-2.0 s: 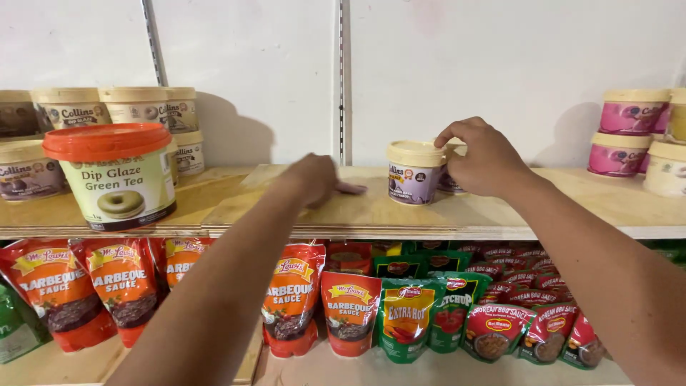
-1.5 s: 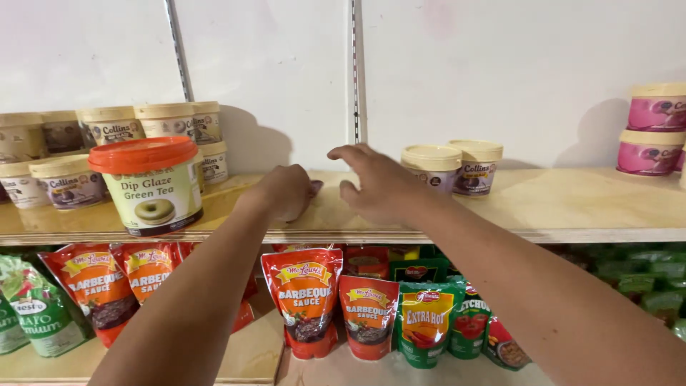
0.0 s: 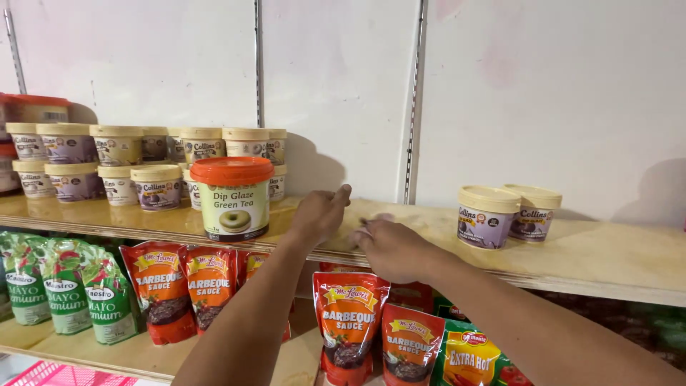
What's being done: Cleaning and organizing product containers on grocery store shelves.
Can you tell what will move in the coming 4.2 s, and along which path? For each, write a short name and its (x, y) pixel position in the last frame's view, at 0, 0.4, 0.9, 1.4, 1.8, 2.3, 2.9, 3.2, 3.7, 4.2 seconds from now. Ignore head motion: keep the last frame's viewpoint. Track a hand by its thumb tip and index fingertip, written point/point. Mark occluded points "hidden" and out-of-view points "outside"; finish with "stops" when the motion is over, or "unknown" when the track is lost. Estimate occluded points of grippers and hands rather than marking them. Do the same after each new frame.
pink cleaning cloth: (370, 224) (343, 215) (313, 191) hidden hidden hidden hidden hidden hidden hidden
left hand: (346, 187)/(343, 205) (329, 177)/(324, 196) (300, 163)/(311, 166) (292, 176)/(279, 209) (267, 198)/(257, 231) (258, 213)/(249, 230) (212, 298)/(206, 293) (235, 238)/(220, 252) (218, 236)/(215, 258) (289, 198)/(270, 212)
right hand: (366, 234)/(362, 243) (341, 235)/(329, 227) (312, 174)/(300, 160) (325, 199)/(324, 180) (319, 208)/(326, 184) (321, 212)/(327, 188) (316, 216)/(320, 197) (320, 216)/(320, 203) (319, 218)/(318, 209) (300, 204)/(308, 179)

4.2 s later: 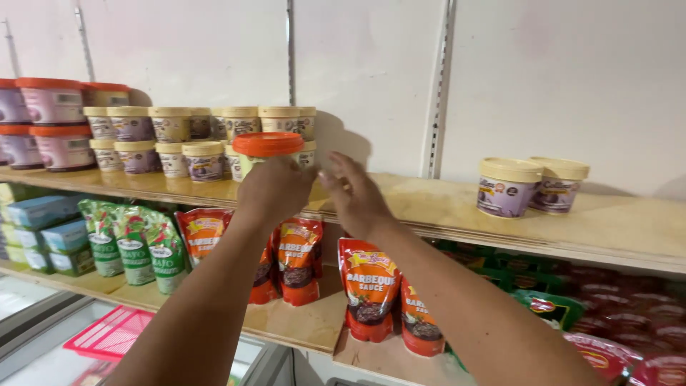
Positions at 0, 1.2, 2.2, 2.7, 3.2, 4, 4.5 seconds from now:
small purple Collins tub with cream lid: (507, 188) (456, 164) (500, 183) (558, 155) (617, 168) outside outside
pink cleaning cloth: hidden hidden (445, 157) (538, 165) (536, 123) (609, 169) (596, 142)
left hand: (314, 172)/(298, 184) (476, 167)/(436, 158) (442, 144)/(452, 175) (540, 151)/(541, 136) (524, 114)/(547, 93) (592, 131)/(608, 150) (643, 102)/(636, 139)
right hand: (324, 176)/(332, 154) (512, 235)/(519, 236) (492, 208)/(503, 164) (485, 194)/(533, 144) (566, 180)/(616, 122) (685, 197)/outside outside

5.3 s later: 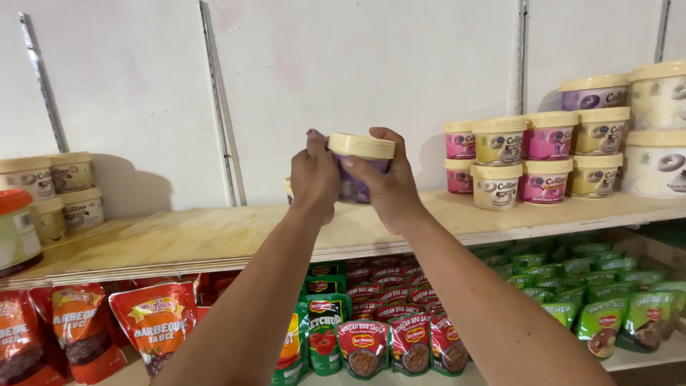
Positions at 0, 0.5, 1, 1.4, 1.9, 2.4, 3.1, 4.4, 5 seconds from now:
small purple Collins tub with cream lid: (360, 167) (352, 173) (372, 187) (400, 203) (408, 184) (416, 178) stops
small purple Collins tub with cream lid: (290, 190) (290, 190) (290, 190) (290, 190) (290, 190) (290, 190) (290, 190) (301, 197) (307, 194)
pink cleaning cloth: (315, 136) (309, 147) (346, 171) (341, 230) (306, 237) (305, 237) (307, 237) (280, 225) (314, 171)
left hand: (321, 134)/(347, 159) (297, 140)/(324, 146) (340, 167)/(350, 180) (311, 178)/(314, 187) (282, 210)/(274, 223) (284, 219)/(275, 222) (287, 220)/(277, 226) (244, 195)/(240, 192) (318, 187)/(316, 193)
right hand: (350, 160)/(372, 132) (350, 174)/(393, 130) (356, 216)/(402, 164) (411, 192)/(409, 169) (417, 180)/(412, 163) (418, 174)/(422, 164) (435, 174)/(429, 157) (289, 221)/(293, 200) (297, 224)/(292, 195)

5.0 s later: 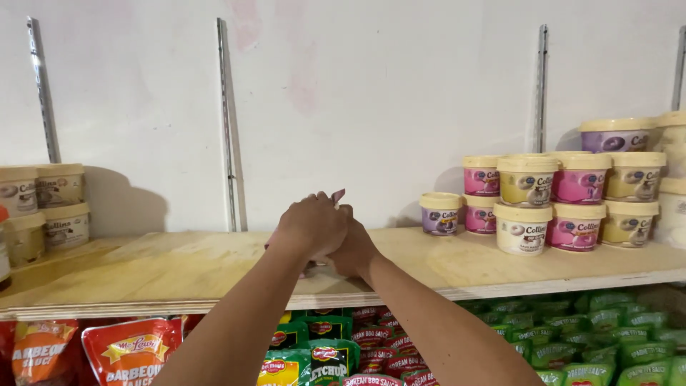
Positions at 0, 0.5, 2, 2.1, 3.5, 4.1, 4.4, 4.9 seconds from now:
small purple Collins tub with cream lid: (329, 226) (335, 223) (316, 229) (305, 232) (358, 243) (423, 184) (454, 173) (447, 175)
pink cleaning cloth: (336, 199) (326, 215) hidden hidden (326, 255) (388, 259) stops
left hand: (340, 218)/(335, 223) (329, 196)/(334, 201) (317, 183)/(313, 200) (297, 168)/(298, 186) (325, 249)/(313, 251) (369, 250)/(361, 253) (370, 250)/(364, 249) (372, 248)/(367, 254)
right hand: (311, 255)/(309, 223) (312, 250)/(347, 208) (312, 255)/(354, 178) (305, 264)/(333, 176) (367, 195)/(376, 217) (411, 184)/(434, 169) (448, 172)/(468, 156) (448, 177)/(458, 159)

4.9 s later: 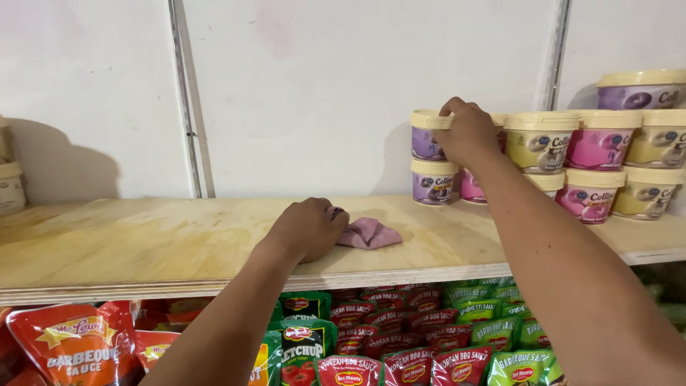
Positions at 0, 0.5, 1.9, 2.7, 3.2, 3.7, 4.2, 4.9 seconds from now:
pink cleaning cloth: (366, 233) (365, 233) (274, 220) (224, 225) (220, 226) (254, 194) (206, 165) (332, 195)
small white Collins tub with cream lid: outside outside outside outside outside (116, 178) (186, 178) (273, 176)
left hand: (340, 221)/(336, 227) (338, 228)/(334, 224) (242, 157)/(260, 187) outside outside (153, 189)/(128, 128) (237, 197)/(192, 134) (252, 149)/(299, 171)
right hand: (433, 137)/(446, 115) (452, 132)/(453, 116) (270, 213)/(264, 193) (242, 229)/(250, 227) (236, 230)/(246, 227) (266, 188)/(274, 172) (216, 150)/(222, 160) (319, 111)/(295, 148)

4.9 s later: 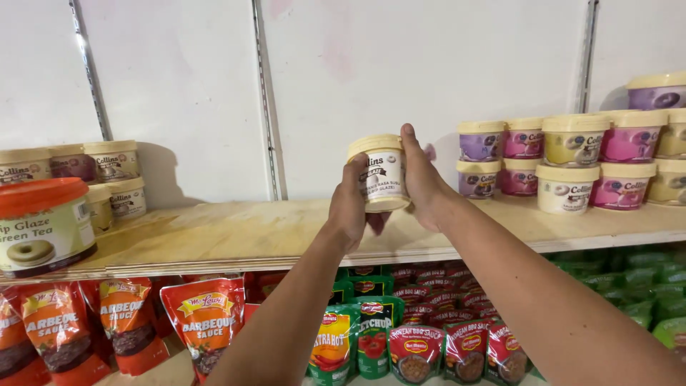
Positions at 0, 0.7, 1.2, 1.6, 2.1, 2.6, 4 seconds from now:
pink cleaning cloth: (413, 188) (417, 214) (420, 232) (439, 223) (462, 212) (430, 212) (414, 209)
small white Collins tub with cream lid: (381, 174) (422, 198) (464, 205) (474, 201) (466, 182) (473, 200) (511, 187)
left hand: (358, 156)/(386, 171) (380, 195)/(379, 184) (424, 198)/(419, 189) (441, 219)/(401, 216) (463, 202)/(454, 205) (438, 222)/(412, 219) (416, 204)/(399, 219)
right hand: (408, 127)/(379, 154) (413, 211)/(443, 168) (474, 181)/(477, 176) (474, 194)/(479, 184) (460, 184)/(470, 181) (450, 189)/(480, 168) (511, 183)/(506, 167)

